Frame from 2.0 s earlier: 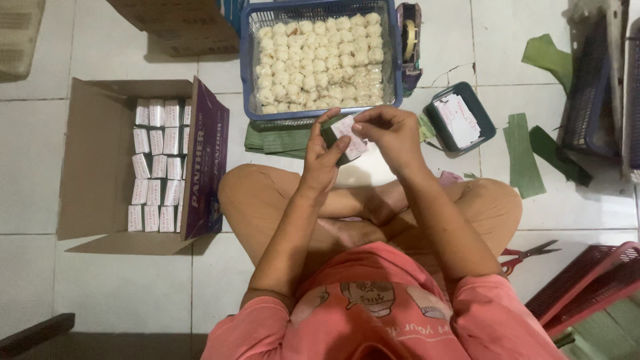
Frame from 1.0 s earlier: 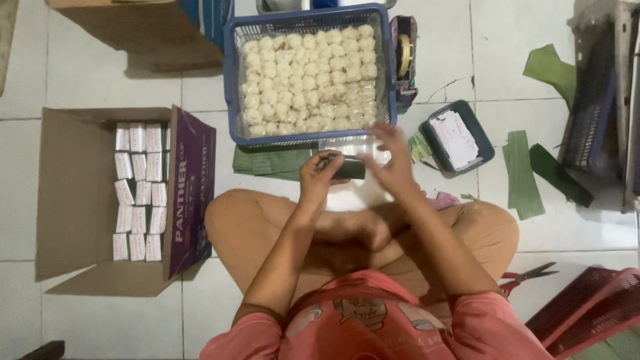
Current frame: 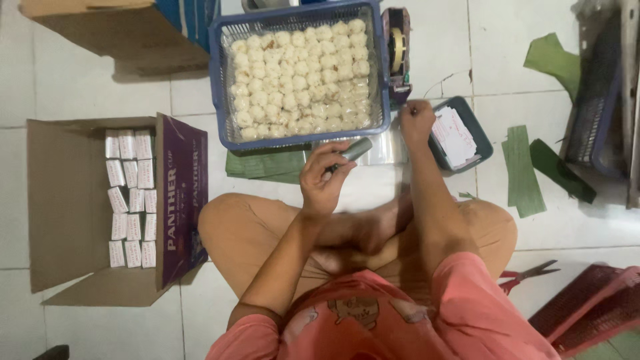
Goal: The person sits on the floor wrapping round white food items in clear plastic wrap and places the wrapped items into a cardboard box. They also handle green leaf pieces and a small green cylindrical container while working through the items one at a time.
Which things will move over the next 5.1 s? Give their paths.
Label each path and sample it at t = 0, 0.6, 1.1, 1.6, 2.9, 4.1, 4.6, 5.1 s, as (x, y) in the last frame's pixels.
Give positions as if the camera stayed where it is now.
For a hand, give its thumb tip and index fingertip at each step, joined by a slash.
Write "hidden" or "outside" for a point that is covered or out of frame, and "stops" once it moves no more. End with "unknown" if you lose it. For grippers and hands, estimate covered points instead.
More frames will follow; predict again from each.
green leaf-wrapped packet with white label: (351, 153) (337, 163) (305, 176) (115, 160) (127, 174) stops
clear plastic wrap sheet: (368, 187) (368, 187) (368, 187) (368, 187) (368, 187) (328, 186) (230, 53) (260, 88)
left hand: (352, 165)/(345, 161) (340, 168)/(331, 161) (315, 181)/(302, 158) (147, 157)/(126, 159) (203, 123)/(195, 117) (305, 177)/(295, 175) (235, 76)/(233, 49) (286, 116)/(275, 104)
right hand: (404, 99)/(407, 97) (350, 168)/(363, 159) (326, 177)/(324, 140) (303, 170)/(311, 123) (404, 154)/(409, 148) (358, 174)/(360, 164) stops

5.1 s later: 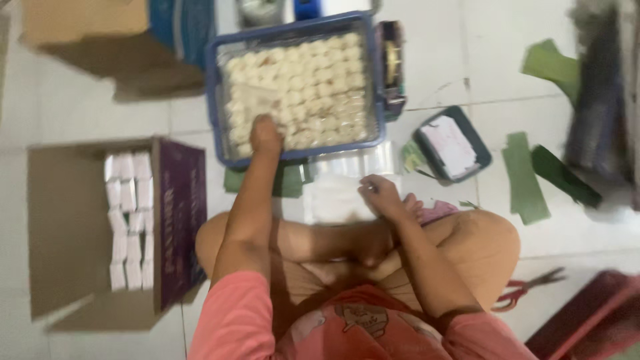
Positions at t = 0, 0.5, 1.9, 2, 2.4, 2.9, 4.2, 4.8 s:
round white rice ball: hidden (257, 124) (323, 219) (329, 222) (386, 199) (333, 186) (313, 189) (323, 177)
clear plastic wrap sheet: (257, 103) (254, 109) (326, 212) (333, 214) (387, 193) (327, 188) (319, 171) (329, 175)
left hand: (284, 130)/(272, 118) (270, 146)/(267, 135) (313, 219)/(330, 206) (320, 220)/(335, 207) (372, 198)/(373, 185) (305, 186)/(313, 179) (325, 195)/(319, 169) (310, 173)/(324, 169)
right hand: (358, 187)/(361, 179) (356, 185)/(359, 178) outside outside (445, 244)/(458, 220) (346, 195)/(342, 178) (320, 206)/(325, 185) (328, 187)/(330, 172)

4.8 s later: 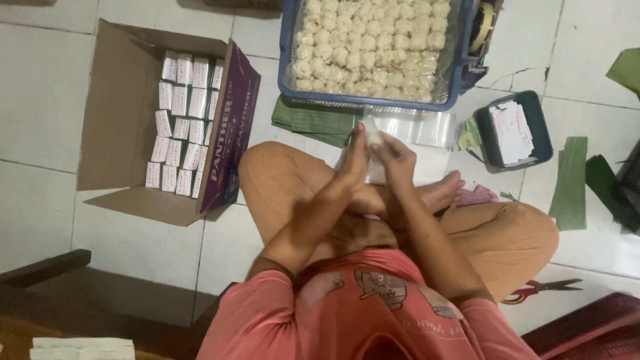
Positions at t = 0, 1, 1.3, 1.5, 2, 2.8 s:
round white rice ball: (372, 135) (349, 142) (350, 138) (347, 140) (356, 141) (404, 140)
clear plastic wrap sheet: (372, 138) (352, 142) (351, 138) (351, 145) (356, 141) (402, 139)
left hand: (361, 128)/(373, 128) (349, 139)/(349, 133) (358, 140)/(354, 130) (355, 138)/(351, 127) (342, 124)/(352, 128) (306, 113)/(301, 109)
right hand: (376, 145)/(380, 132) (367, 144)/(362, 136) (367, 150)/(368, 140) (368, 150)/(377, 133) (368, 144)/(366, 134) (412, 146)/(414, 134)

